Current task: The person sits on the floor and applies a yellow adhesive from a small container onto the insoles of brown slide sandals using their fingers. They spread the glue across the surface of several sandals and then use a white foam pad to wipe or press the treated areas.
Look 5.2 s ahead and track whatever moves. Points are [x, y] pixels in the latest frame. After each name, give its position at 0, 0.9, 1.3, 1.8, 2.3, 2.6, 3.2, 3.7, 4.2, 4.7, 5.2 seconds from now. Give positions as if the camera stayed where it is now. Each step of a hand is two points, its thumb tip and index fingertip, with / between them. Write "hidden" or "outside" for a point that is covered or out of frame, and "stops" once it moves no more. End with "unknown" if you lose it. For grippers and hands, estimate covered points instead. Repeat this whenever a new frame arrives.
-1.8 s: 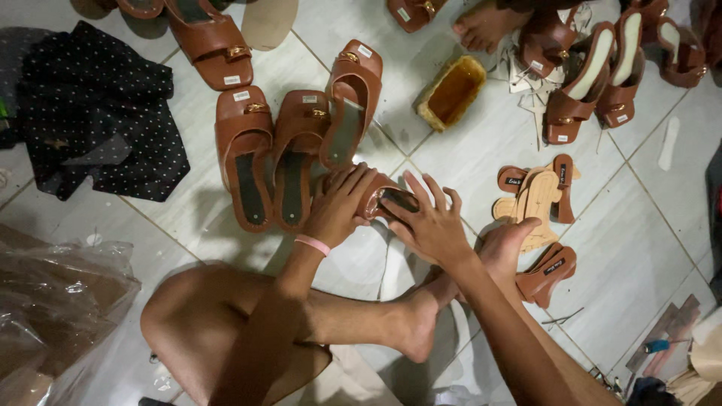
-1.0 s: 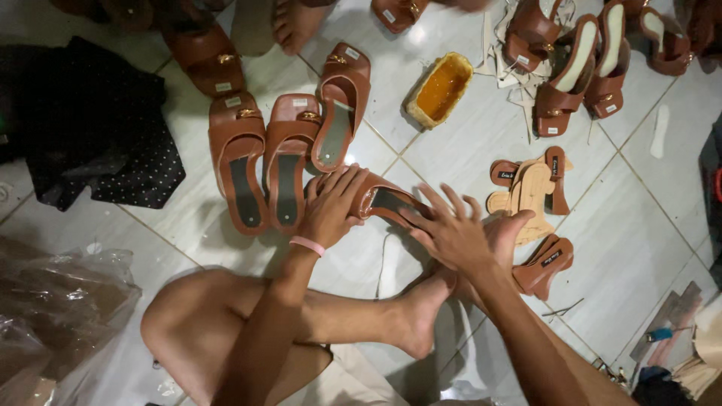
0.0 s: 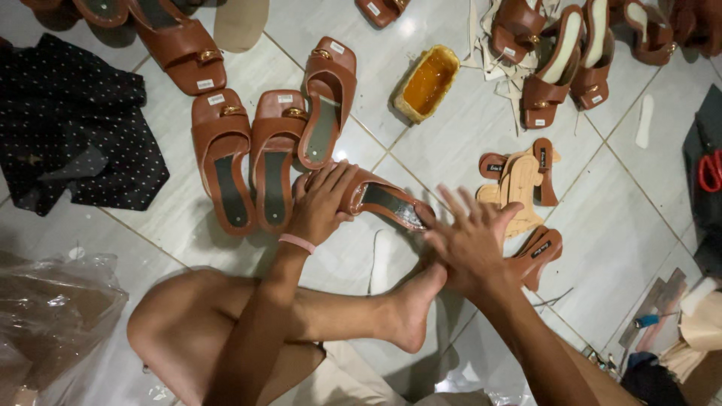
right hand: [429, 244]/[420, 212] [425, 234]/[415, 209] [416, 234]/[411, 208] [405, 224]/[400, 201] [375, 215]/[377, 196] [374, 218]/[376, 200] [372, 220]/[374, 199] [372, 214]/[376, 194] [402, 221]/[404, 192] [429, 244]/[438, 212] [427, 245]/[430, 217]

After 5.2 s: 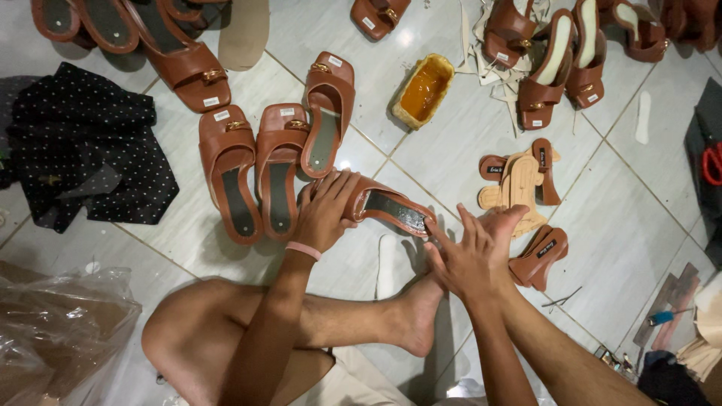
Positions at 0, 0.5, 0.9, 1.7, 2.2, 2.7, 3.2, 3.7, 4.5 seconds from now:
brown slide sandal: [371, 202] [370, 202] [371, 202] [377, 187] stops
white foam pad: [388, 267] [388, 267] [388, 267] [388, 267] [388, 267] [388, 267] [388, 267] [361, 261] [330, 179]
left hand: [355, 226]/[355, 172] [354, 225]/[355, 173] [355, 226]/[354, 173] [307, 190]/[293, 162] [334, 205]/[328, 177] [394, 255]/[401, 246] [388, 216]/[385, 198] [344, 222]/[338, 199] [307, 152]/[311, 131]
right hand: [429, 248]/[430, 220] [429, 244]/[432, 215] [442, 247]/[438, 222] [397, 242]/[428, 194] [477, 206]/[475, 170] [650, 300]/[667, 260] [588, 266]/[590, 234] [532, 219]/[500, 196] [419, 214]/[403, 201]

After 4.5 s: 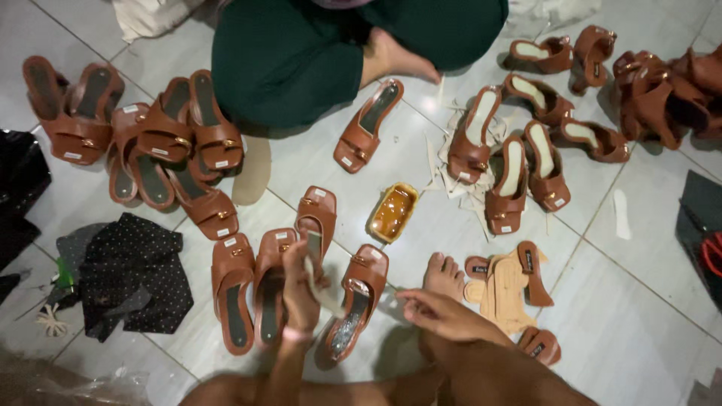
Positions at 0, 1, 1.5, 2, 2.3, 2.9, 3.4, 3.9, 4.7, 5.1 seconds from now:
white foam pad: [320, 289] [374, 279] [379, 282] [376, 284] [382, 284] [368, 299] [383, 316] [385, 312] stops
left hand: [303, 263]/[308, 245] [364, 282]/[356, 276] [375, 277]/[370, 274] [370, 276]/[364, 274] [375, 279]/[367, 274] [360, 291]/[351, 282] [381, 309]/[373, 294] [382, 307]/[372, 290] [387, 305]/[374, 279] [388, 306]/[375, 279]
right hand: [405, 315]/[394, 299] [400, 293]/[395, 284] [405, 298]/[402, 283] [411, 304]/[421, 264] [411, 306]/[409, 284] [418, 250]/[414, 231] [398, 195]/[391, 190] [395, 194]/[398, 187] [427, 214]/[416, 201] [420, 219]/[409, 207]

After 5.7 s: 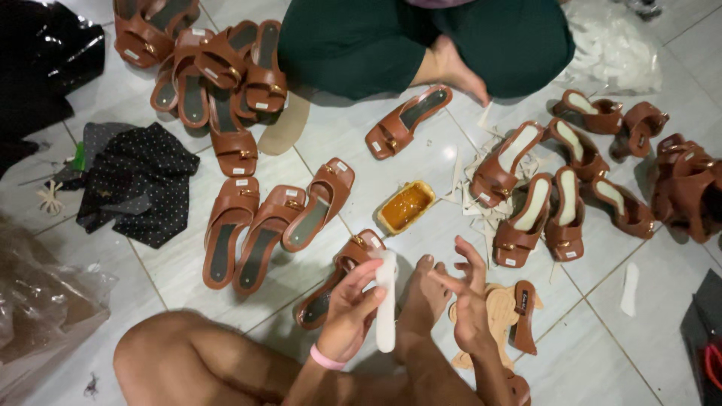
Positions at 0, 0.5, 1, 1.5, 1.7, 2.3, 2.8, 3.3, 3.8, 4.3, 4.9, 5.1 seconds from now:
white foam pad: [386, 301] [386, 316] [385, 313] [391, 307] [394, 303] [399, 291] [398, 305] [377, 286] [379, 287] [386, 285] [395, 297] [396, 300]
left hand: [381, 291]/[380, 262] [385, 307]/[388, 273] [385, 304]/[387, 270] [393, 299]/[394, 265] [397, 297]/[398, 263] [400, 283]/[400, 252] [399, 300]/[400, 266] [377, 299]/[367, 283] [376, 295]/[374, 280] [381, 288]/[383, 278] [392, 295]/[399, 291] [391, 296]/[400, 292]
right hand: [468, 295]/[432, 270] [446, 299]/[407, 272] [434, 340]/[405, 312] [426, 384]/[399, 342] [422, 388]/[400, 343] [420, 362]/[405, 329] [433, 275]/[421, 255] [408, 210]/[401, 206] [434, 215]/[423, 204] [438, 229]/[430, 217] [477, 314]/[422, 296] [465, 314]/[414, 295]

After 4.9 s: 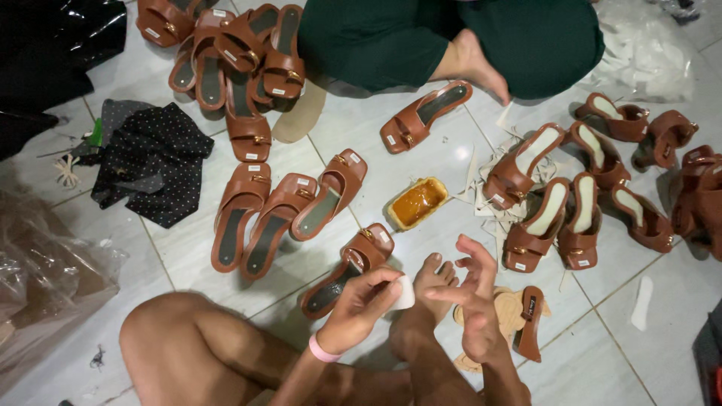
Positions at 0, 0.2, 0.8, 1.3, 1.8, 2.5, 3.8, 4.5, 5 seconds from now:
white foam pad: [402, 292] [402, 295] [399, 288] [410, 282] [418, 277] [494, 235] [487, 239] stops
left hand: [398, 290]/[406, 287] [398, 291]/[407, 288] [404, 293]/[404, 271] [394, 283]/[389, 263] [416, 290]/[407, 259] [314, 275]/[303, 261] [471, 326]/[478, 302] outside outside
right hand: [486, 315]/[429, 293] [473, 314]/[421, 291] [497, 304]/[447, 270] [531, 309]/[558, 282] [424, 299]/[457, 264] [487, 233]/[517, 214] outside outside outside

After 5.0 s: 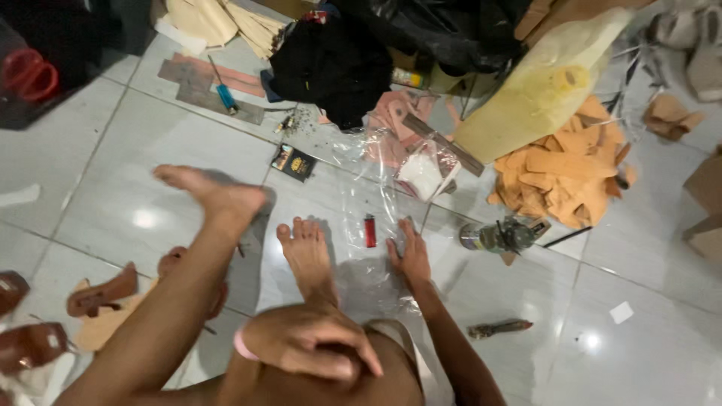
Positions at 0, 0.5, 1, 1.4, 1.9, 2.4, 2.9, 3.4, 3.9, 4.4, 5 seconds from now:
small dark hand tool: [500, 328] [500, 328] [324, 378] outside outside [55, 272] outside outside outside outside outside
left hand: [347, 373]/[374, 369] [359, 305]/[367, 281] [275, 278]/[272, 263] [143, 391]/[131, 387] outside outside outside outside outside outside outside
right hand: [381, 234]/[400, 207] [498, 355]/[506, 331] unknown

